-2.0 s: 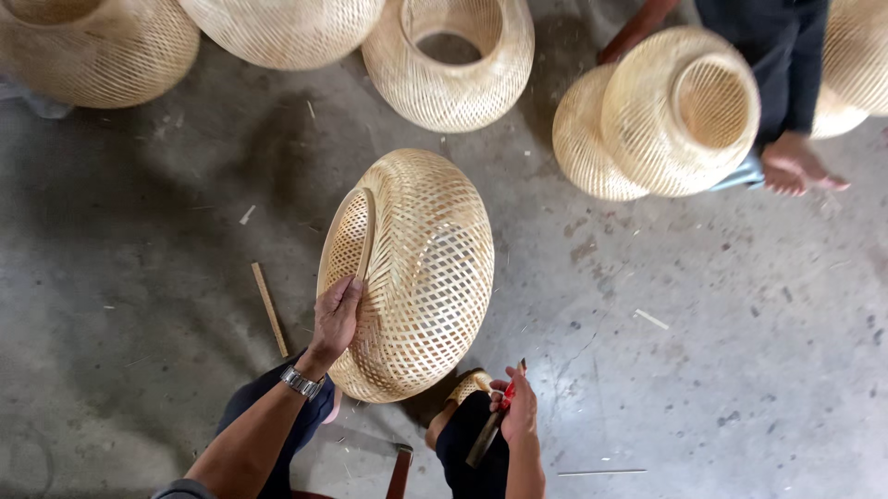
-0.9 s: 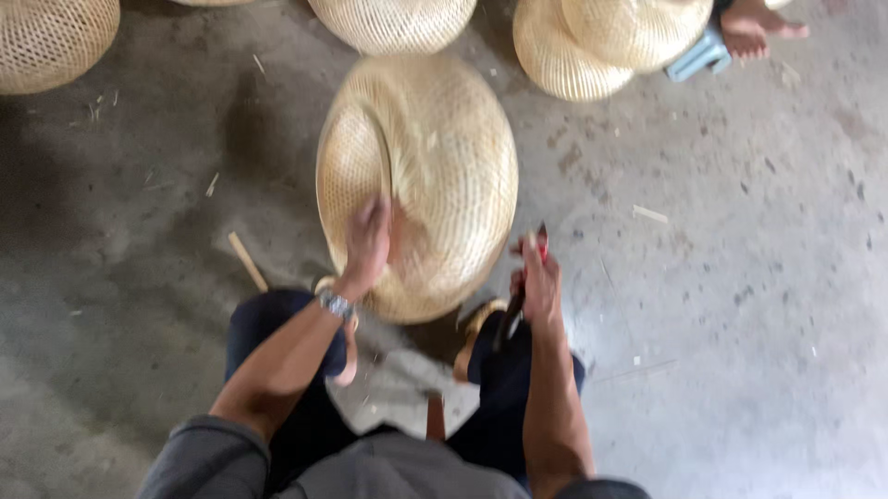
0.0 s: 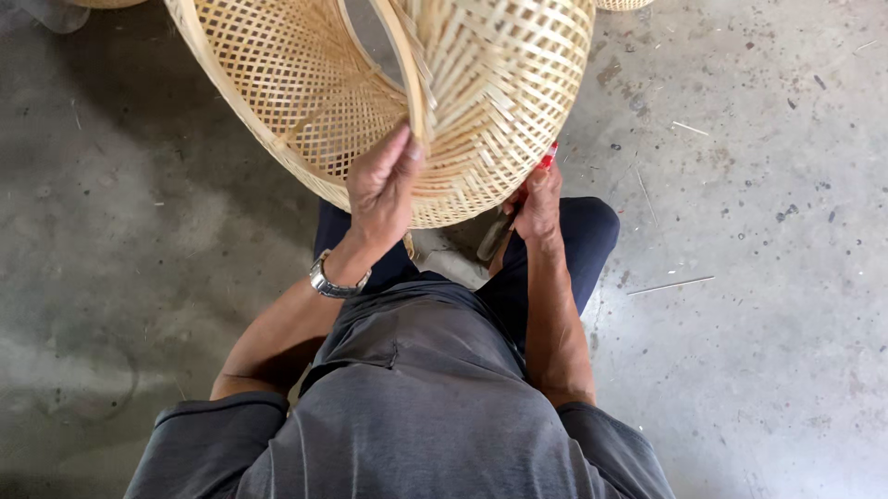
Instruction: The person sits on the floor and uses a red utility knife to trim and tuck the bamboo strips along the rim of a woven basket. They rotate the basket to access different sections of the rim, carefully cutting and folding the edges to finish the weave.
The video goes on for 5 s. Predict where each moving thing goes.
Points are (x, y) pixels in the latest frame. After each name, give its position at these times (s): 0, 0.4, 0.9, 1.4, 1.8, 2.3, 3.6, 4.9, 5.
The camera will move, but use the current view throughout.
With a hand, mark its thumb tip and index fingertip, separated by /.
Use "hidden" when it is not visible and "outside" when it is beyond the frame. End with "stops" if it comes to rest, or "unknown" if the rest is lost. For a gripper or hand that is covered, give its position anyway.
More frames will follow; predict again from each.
round woven bamboo basket: (382, 69) (383, 67) (334, 53) (352, 62) (330, 59) (289, 61) (307, 53) (289, 66) (292, 69)
red knife with wooden handle: (527, 194) (526, 192) (511, 195) (516, 196) (520, 205) (497, 202) (510, 215) (496, 207) (499, 207)
left hand: (417, 155)/(421, 127) outside (394, 31)/outside (322, 0)/(329, 2) (172, 13)/outside (124, 36)/(138, 15) (231, 38)/outside (405, 80)/(353, 14) (390, 64)/outside
right hand: (543, 177)/(515, 148) (525, 166)/(519, 151) (507, 170)/(500, 158) (547, 155)/(511, 128) (543, 160)/(520, 127) (489, 194)/(508, 138) (514, 155)/(510, 129) (506, 142)/(498, 111) (510, 148)/(510, 112)

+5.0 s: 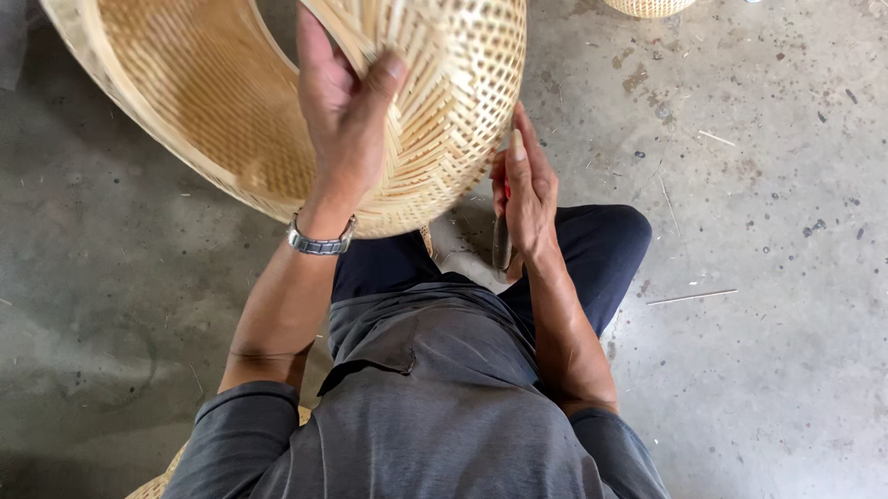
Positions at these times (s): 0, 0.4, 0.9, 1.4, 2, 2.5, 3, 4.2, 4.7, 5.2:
round woven bamboo basket: (294, 62) (292, 64) (281, 66) (275, 65) (293, 64) (289, 62) (282, 58) (265, 54) (262, 58) (256, 61)
red knife with wooden handle: (505, 208) (507, 208) (505, 213) (500, 223) (514, 189) (502, 222) (494, 174) (498, 168) (494, 171) (490, 174)
left hand: (394, 59)/outside (378, 52)/(363, 5) (318, 46)/(339, 4) (279, 24)/outside (307, 58)/(321, 17) (310, 60)/(316, 19) (340, 93)/(331, 44) (379, 109)/(385, 73) (388, 114)/(404, 91) (393, 117)/(406, 71)
right hand: (519, 147)/(521, 109) (520, 142)/(518, 107) (521, 151)/(513, 122) (510, 171)/(497, 151) (469, 168)/(492, 128) (475, 192)/(473, 146) (482, 168)/(506, 116) (480, 166)/(514, 104) (476, 168)/(514, 103) (460, 178)/(501, 100)

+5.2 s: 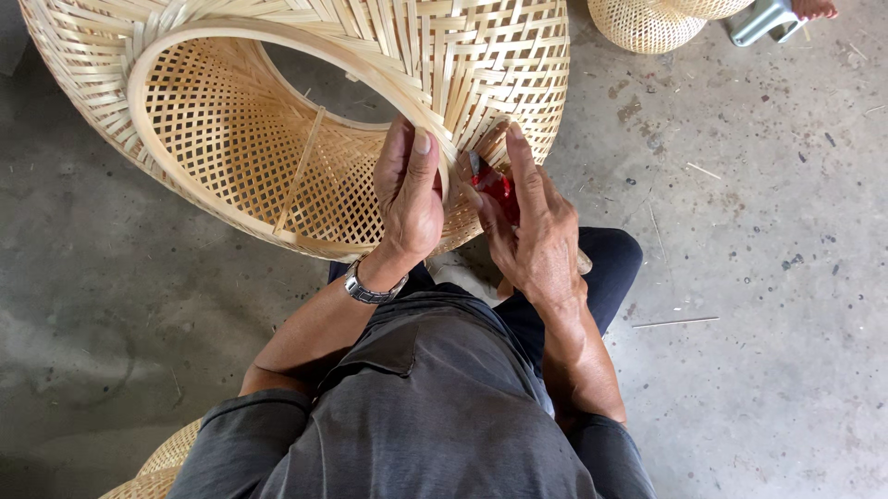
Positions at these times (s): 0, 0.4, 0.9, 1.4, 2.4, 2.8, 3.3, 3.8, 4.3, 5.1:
round woven bamboo basket: (294, 76) (292, 74) (329, 80) (339, 85) (346, 87) (342, 91) (335, 91) (345, 91) stops
red knife with wooden handle: (505, 198) (499, 197) (531, 199) (529, 220) (522, 228) (521, 231) (533, 215) (565, 200) stops
left hand: (419, 139)/(433, 98) (423, 137)/(442, 113) (450, 140)/(437, 114) (461, 150)/(451, 114) (466, 165)/(461, 106) (467, 166)/(461, 110) (472, 176)/(470, 120) (485, 181)/(483, 133) (486, 180)/(482, 132) (481, 178)/(474, 122)
right hand: (475, 201)/(523, 132) (475, 206)/(507, 147) (510, 197)/(553, 145) (502, 220)/(540, 162) (476, 221)/(480, 154) (475, 222)/(481, 160) (518, 208)/(489, 154) (518, 198)/(505, 155) (505, 196)/(514, 148) (501, 201)/(499, 157)

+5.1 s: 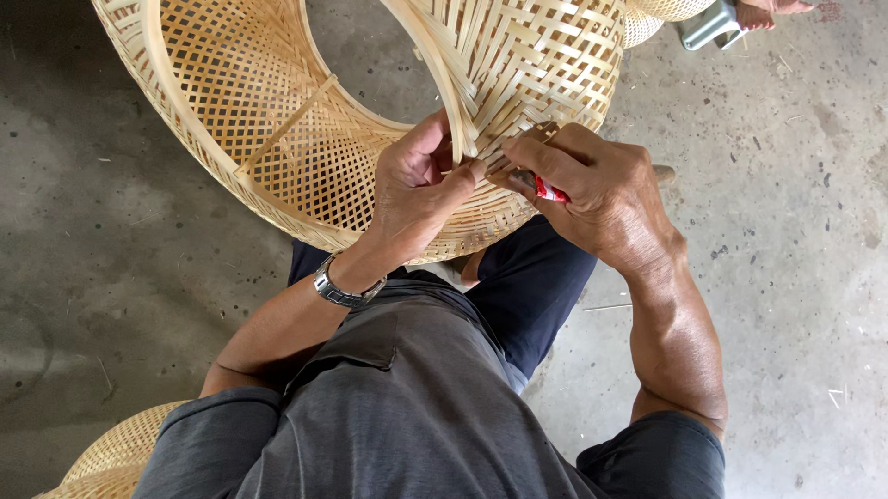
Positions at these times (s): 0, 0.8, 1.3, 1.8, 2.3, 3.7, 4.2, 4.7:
round woven bamboo basket: (355, 67) (353, 68) (367, 63) (417, 65) (371, 35) (359, 31) (358, 25) (355, 25)
red knife with wooden handle: (566, 189) (564, 187) (572, 212) (595, 211) (559, 196) (540, 208) (519, 215) (516, 219)
left hand: (483, 167)/(481, 111) (485, 172)/(481, 124) (482, 171)/(480, 129) outside (473, 15)/outside (485, 111)/(466, 30) (476, 125)/(452, 48) (489, 140)/(434, 49)
right hand: (503, 191)/(509, 147) (517, 189)/(500, 150) (512, 191)/(527, 162) (557, 185)/(610, 133) (524, 168)/(557, 125) (503, 179)/(558, 132) (485, 190)/(529, 143) (499, 204)/(516, 147)

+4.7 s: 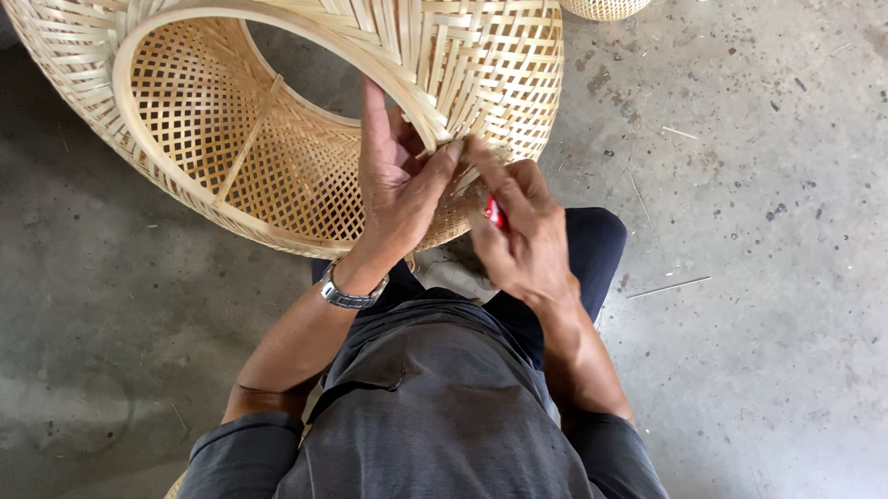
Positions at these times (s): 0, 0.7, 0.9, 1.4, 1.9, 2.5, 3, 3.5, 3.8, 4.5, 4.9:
round woven bamboo basket: (289, 72) (281, 73) (283, 74) (287, 70) (282, 70) (278, 68) (283, 62) (341, 69) (339, 72) (321, 65) (344, 68)
red knife with wooden handle: (499, 219) (525, 169) (530, 169) (533, 172) (534, 176) (522, 170) (500, 168) (553, 189) (552, 192) (560, 198) (565, 218)
left hand: (455, 146)/(369, 74) (458, 142)/(378, 77) (460, 144)/(380, 71) (465, 145)/(388, 76) (465, 142)/(392, 72) (451, 135)/(379, 71) (442, 138)/(371, 57) (428, 93)/(420, 67) (430, 97)/(409, 78) (464, 137)/(458, 120) (335, 17)/outside
right hand: (480, 207)/(485, 146) (492, 162)/(521, 117) (491, 159)/(520, 116) (482, 163)/(515, 115) (485, 164)/(503, 124) (475, 162)/(502, 115) (480, 171)/(497, 113) (521, 149)/(573, 99) (516, 153)/(572, 101) (511, 193)/(571, 107) (521, 204)/(569, 135)

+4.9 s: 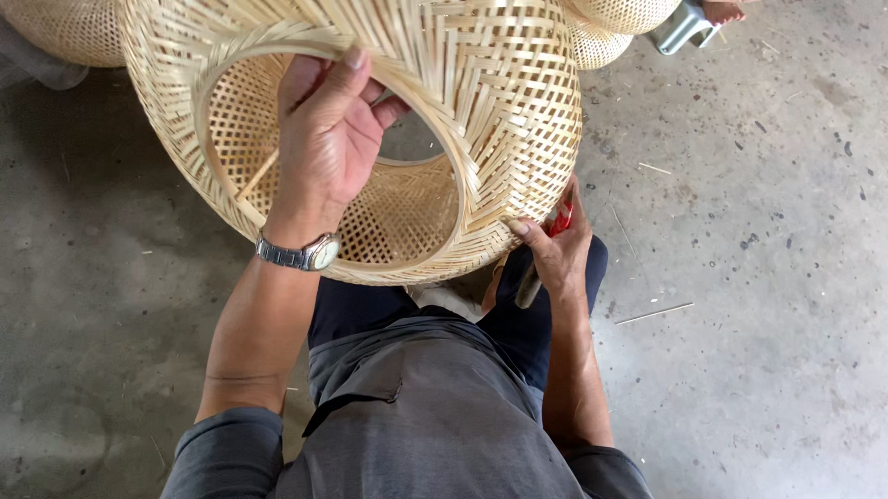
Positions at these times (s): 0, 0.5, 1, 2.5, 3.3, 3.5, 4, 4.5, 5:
round woven bamboo basket: (351, 100) (335, 96) (326, 102) (306, 105) (303, 97) stops
red knife with wooden handle: (551, 237) (500, 212) (496, 220) (512, 248) (482, 247) (473, 250) (475, 247) (474, 247) (463, 244)
left hand: (348, 56)/(363, 38) (390, 89)/(404, 72) (412, 110)/(425, 97) (394, 109)/(385, 94) (423, 133)/(417, 113) (426, 140)/(422, 107) (426, 144)/(425, 126) (427, 140)/(426, 130) (427, 147)/(423, 117)
right hand: (509, 223)/(552, 163) (442, 204)/(487, 135) (454, 207)/(487, 145) (470, 245)/(524, 183) (436, 240)/(482, 147) (427, 243)/(480, 151) (437, 238)/(479, 147) (435, 236)/(476, 142) (436, 238)/(482, 151)

